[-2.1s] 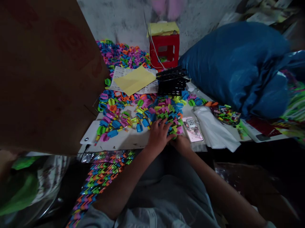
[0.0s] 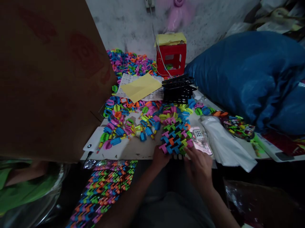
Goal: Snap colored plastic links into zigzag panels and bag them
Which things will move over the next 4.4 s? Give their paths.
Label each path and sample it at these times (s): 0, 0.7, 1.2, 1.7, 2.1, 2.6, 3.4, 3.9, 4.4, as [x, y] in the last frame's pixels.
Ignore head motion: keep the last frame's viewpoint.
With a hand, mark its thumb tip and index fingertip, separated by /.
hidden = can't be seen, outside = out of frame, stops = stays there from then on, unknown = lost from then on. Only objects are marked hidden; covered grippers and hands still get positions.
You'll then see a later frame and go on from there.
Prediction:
black grid rack filled with colored plastic links: [175, 135] [174, 134] [174, 135] [168, 137] [168, 137] [168, 137] [174, 130] [174, 128] [173, 127]
blue plastic link with yellow stem: hidden hidden hidden [141, 139] [140, 137] [156, 202] [194, 153] hidden hidden
left hand: [173, 152]/[174, 146] [175, 152]/[175, 146] [175, 154]/[175, 146] [145, 150]/[146, 147] [144, 140]/[142, 144] [153, 217]/[144, 216] [182, 158]/[183, 147] [187, 155]/[184, 141] [188, 155]/[186, 140]
right hand: [186, 159]/[184, 150] [182, 159]/[181, 145] [185, 161]/[194, 147] [181, 165]/[180, 155] [182, 167]/[178, 158] [168, 188]/[162, 178] [183, 153]/[182, 152] unknown

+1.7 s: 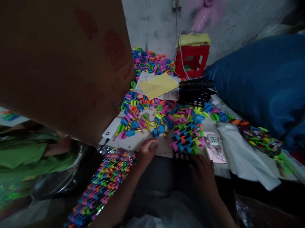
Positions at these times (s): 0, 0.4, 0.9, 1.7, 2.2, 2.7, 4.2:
black grid rack filled with colored plastic links: [187, 136] [187, 136] [187, 136] [190, 130] [190, 128] [189, 126] [185, 142]
blue plastic link with yellow stem: [155, 133] [154, 131] [168, 193] [207, 156] hidden hidden hidden
left hand: [157, 144]/[158, 142] [157, 135]/[155, 138] [166, 205]/[156, 202] [196, 158]/[198, 147] [201, 156]/[200, 142] [202, 156]/[202, 141] [148, 133]/[144, 126]
right hand: [191, 166]/[191, 156] [192, 167]/[190, 158] [179, 183]/[174, 173] [195, 154]/[194, 153] unknown

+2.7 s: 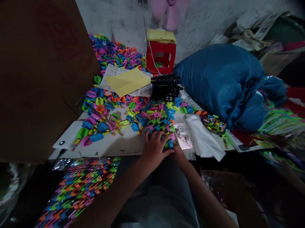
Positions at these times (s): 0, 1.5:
black grid rack filled with colored plastic links: [160, 123] [160, 138]
left hand: [172, 149]/[171, 135] [119, 135]/[114, 129]

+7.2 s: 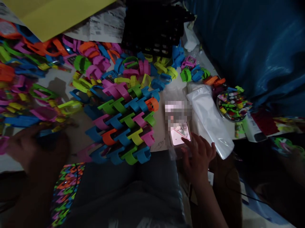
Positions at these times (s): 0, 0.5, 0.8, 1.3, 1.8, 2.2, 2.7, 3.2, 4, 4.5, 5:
black grid rack filled with colored plastic links: [123, 125] [123, 125] [123, 125] [123, 125] [123, 125] [123, 125] [123, 125] [123, 125] [123, 125] [138, 127] [124, 141]
blue plastic link with yellow stem: hidden [45, 138] [44, 140] [42, 142] [36, 145] [35, 151] [8, 174] outside [131, 166] [115, 175] [98, 166]
right hand: [184, 148]/[183, 140] [173, 139]/[188, 128] [171, 136]/[190, 124] [168, 132]/[184, 124] [167, 132]/[183, 125] [166, 131]/[184, 124] [165, 132]/[183, 125] [108, 225]/[106, 207] [116, 169]/[116, 160] [122, 164]/[120, 157] [115, 163]/[114, 156]

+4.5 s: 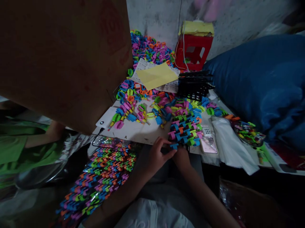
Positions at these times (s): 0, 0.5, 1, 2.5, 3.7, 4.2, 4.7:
blue plastic link with yellow stem: [174, 147] [166, 139] [171, 142] hidden hidden hidden hidden
pink plastic link with yellow stem: hidden hidden hidden [156, 153] [177, 144] [172, 140] [175, 138]
left hand: [175, 150]/[170, 145] [168, 141]/[164, 141] [160, 134]/[160, 131] [142, 133]/[139, 123] [179, 148]/[174, 135] [175, 143]/[176, 133] [181, 144]/[178, 138]
right hand: [172, 149]/[169, 146] [169, 145]/[166, 143] [169, 146]/[170, 146] [158, 160]/[157, 156] [175, 148]/[172, 148] [174, 146]/[170, 147] [176, 147]/[173, 149]

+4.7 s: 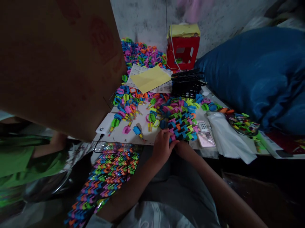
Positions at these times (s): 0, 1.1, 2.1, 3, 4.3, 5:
blue plastic link with yellow stem: [137, 130] [137, 132] [190, 147] [181, 136] hidden hidden
green plastic link with yellow stem: [151, 118] [151, 118] [151, 118] [151, 118] [150, 116] [197, 148]
left hand: [177, 141]/[174, 136] [142, 136]/[139, 140] [179, 143]/[180, 137] [184, 140]/[179, 130] [146, 131]/[145, 130] [182, 145]/[186, 136]
right hand: [175, 146]/[172, 147] [174, 147]/[175, 144] [181, 144]/[179, 144] [179, 144]/[176, 146] [174, 159]/[171, 155] [185, 144]/[183, 144]

